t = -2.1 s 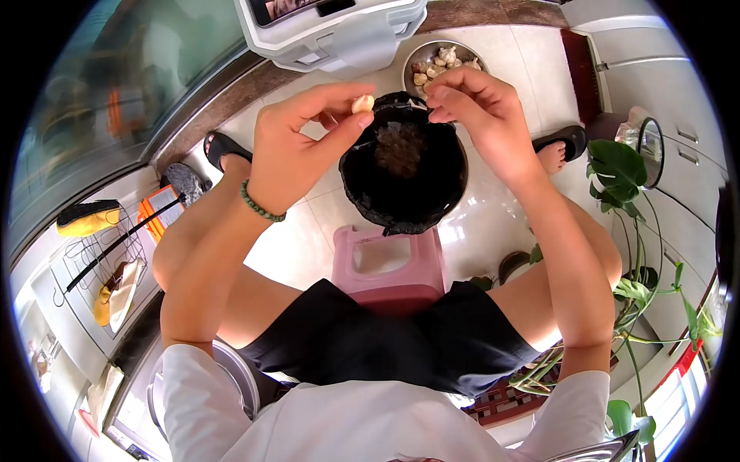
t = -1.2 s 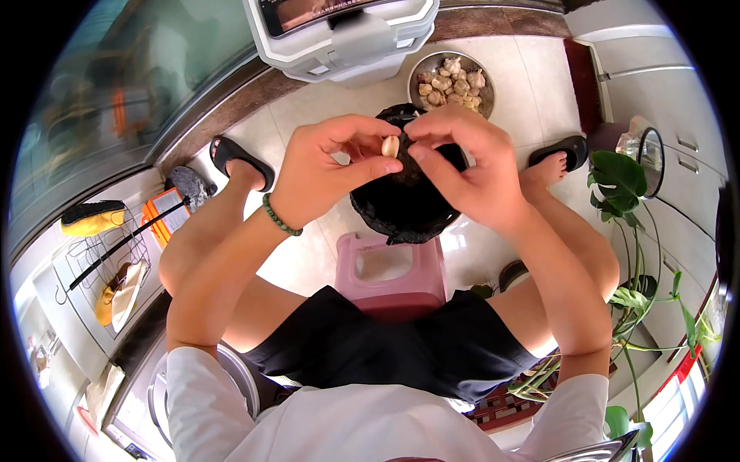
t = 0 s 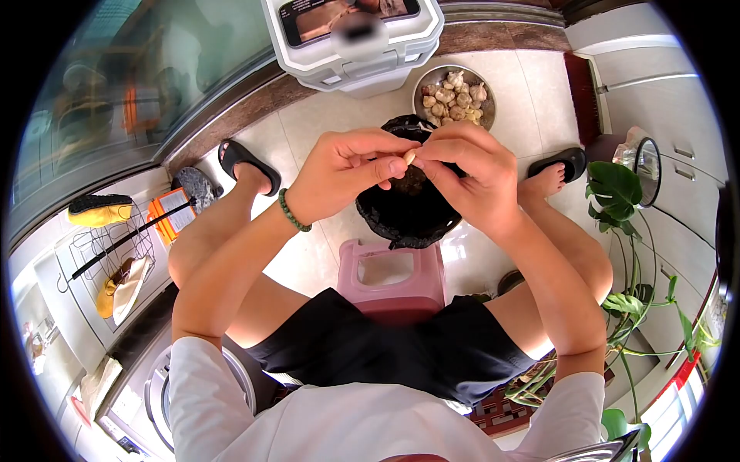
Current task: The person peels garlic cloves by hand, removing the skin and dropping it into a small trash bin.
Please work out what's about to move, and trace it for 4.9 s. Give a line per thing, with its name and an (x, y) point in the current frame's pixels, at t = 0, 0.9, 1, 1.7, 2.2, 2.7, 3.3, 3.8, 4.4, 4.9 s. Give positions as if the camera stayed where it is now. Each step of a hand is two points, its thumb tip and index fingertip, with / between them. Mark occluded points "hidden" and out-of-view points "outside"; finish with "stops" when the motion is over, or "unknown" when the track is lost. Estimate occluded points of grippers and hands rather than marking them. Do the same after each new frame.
garlic clove: (410, 156) (413, 162) (414, 163) (415, 157) (404, 138) (399, 138) (415, 161) (414, 163) (414, 163) (415, 152)
left hand: (397, 165)/(415, 148) (403, 170)/(416, 164) (403, 170)/(416, 167) (401, 157)/(422, 151) (384, 134)/(414, 133) (388, 133)/(410, 134) (412, 156)/(425, 157) (407, 157)/(423, 159) (404, 156)/(423, 158) (405, 158)/(415, 144)
right hand: (424, 159)/(422, 155) (424, 164)/(430, 151) (425, 167)/(428, 153) (427, 163)/(432, 148) (426, 164)/(429, 150) (430, 183)/(427, 173) (430, 166)/(422, 147) (436, 171)/(416, 148) (432, 170)/(423, 152) (432, 159)/(428, 149)

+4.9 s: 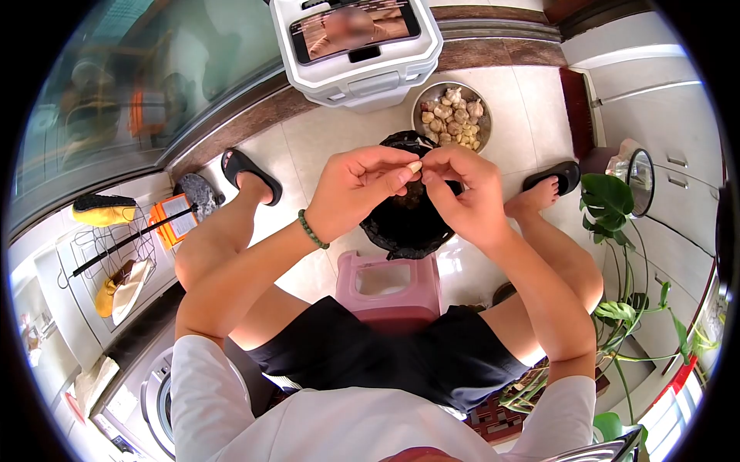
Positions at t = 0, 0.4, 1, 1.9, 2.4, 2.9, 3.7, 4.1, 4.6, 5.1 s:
right hand: (429, 174)/(425, 165) (428, 173)/(431, 171) (424, 170)/(430, 172) (426, 164)/(425, 165) (428, 163)/(428, 166) (429, 161)/(426, 166) (434, 172)/(439, 160) (429, 179)/(424, 159) (429, 177)/(424, 152) (428, 168)/(435, 153)

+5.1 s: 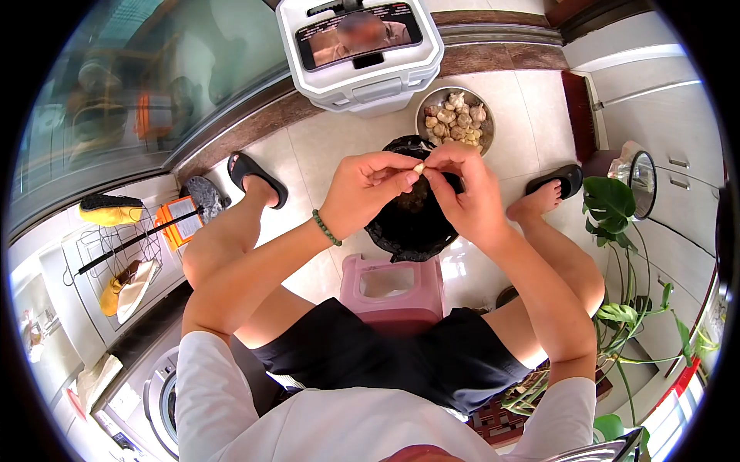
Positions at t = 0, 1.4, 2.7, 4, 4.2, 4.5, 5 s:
left hand: (411, 177)/(419, 164) (411, 172)/(417, 163) (402, 162)/(410, 156) (412, 174)/(418, 163) (412, 181)/(418, 170) stops
right hand: (429, 171)/(436, 157) (427, 166)/(432, 147) (424, 178)/(418, 159) (431, 175)/(435, 160) (431, 176)/(432, 156) (428, 176)/(423, 156) (427, 175)/(418, 149)

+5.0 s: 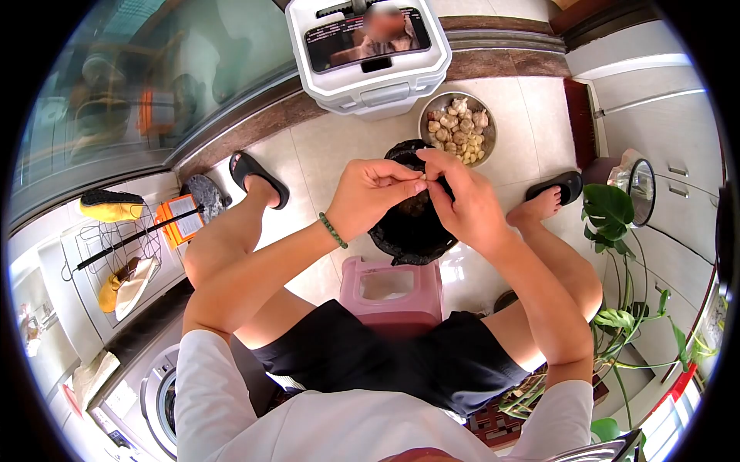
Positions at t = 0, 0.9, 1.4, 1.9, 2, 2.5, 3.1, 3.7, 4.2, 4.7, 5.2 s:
garlic clove: (423, 177) (422, 171) (423, 168) (422, 168) (422, 168) (421, 167) (419, 166) (421, 170) (421, 169) (417, 159) (421, 162)
left hand: (417, 186)/(422, 181) (418, 171)/(434, 162) (417, 170)/(429, 158) (413, 165)/(429, 154) (413, 165)/(428, 154) (413, 165)/(426, 154) (412, 166)/(423, 157) (416, 167)/(425, 160) (414, 168)/(419, 161) (407, 157)/(415, 150) (410, 161)/(425, 156)
right hand: (432, 180)/(426, 155) (431, 191)/(434, 156) (432, 185)/(433, 176) (437, 176)/(435, 174) (438, 176)/(435, 175) (431, 178)/(432, 170) (433, 179)/(432, 171) (435, 178)/(435, 174) (434, 179)/(434, 172) (428, 183)/(427, 177) (439, 177)/(445, 153)

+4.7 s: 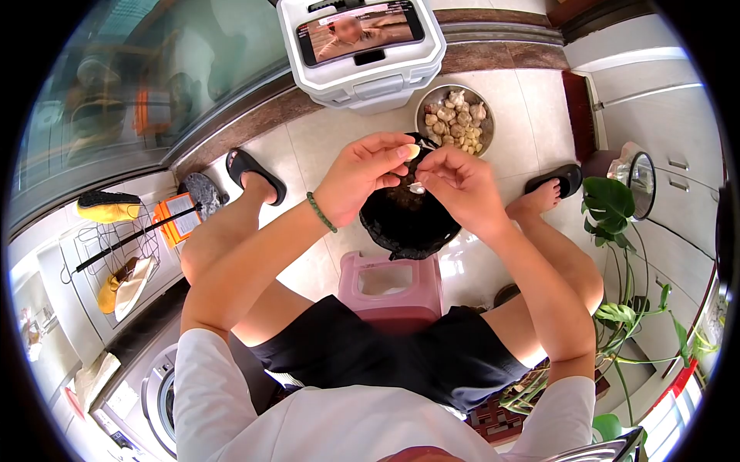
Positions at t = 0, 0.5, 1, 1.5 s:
garlic clove: (412, 151) (416, 155) (421, 165) (420, 164)
left hand: (402, 149)/(410, 142) (404, 154)/(420, 148) (410, 166)/(419, 159) (409, 167)/(417, 160)
right hand: (424, 175)/(422, 169) (434, 170)/(440, 145) (433, 173)/(433, 148) (429, 174)/(431, 147)

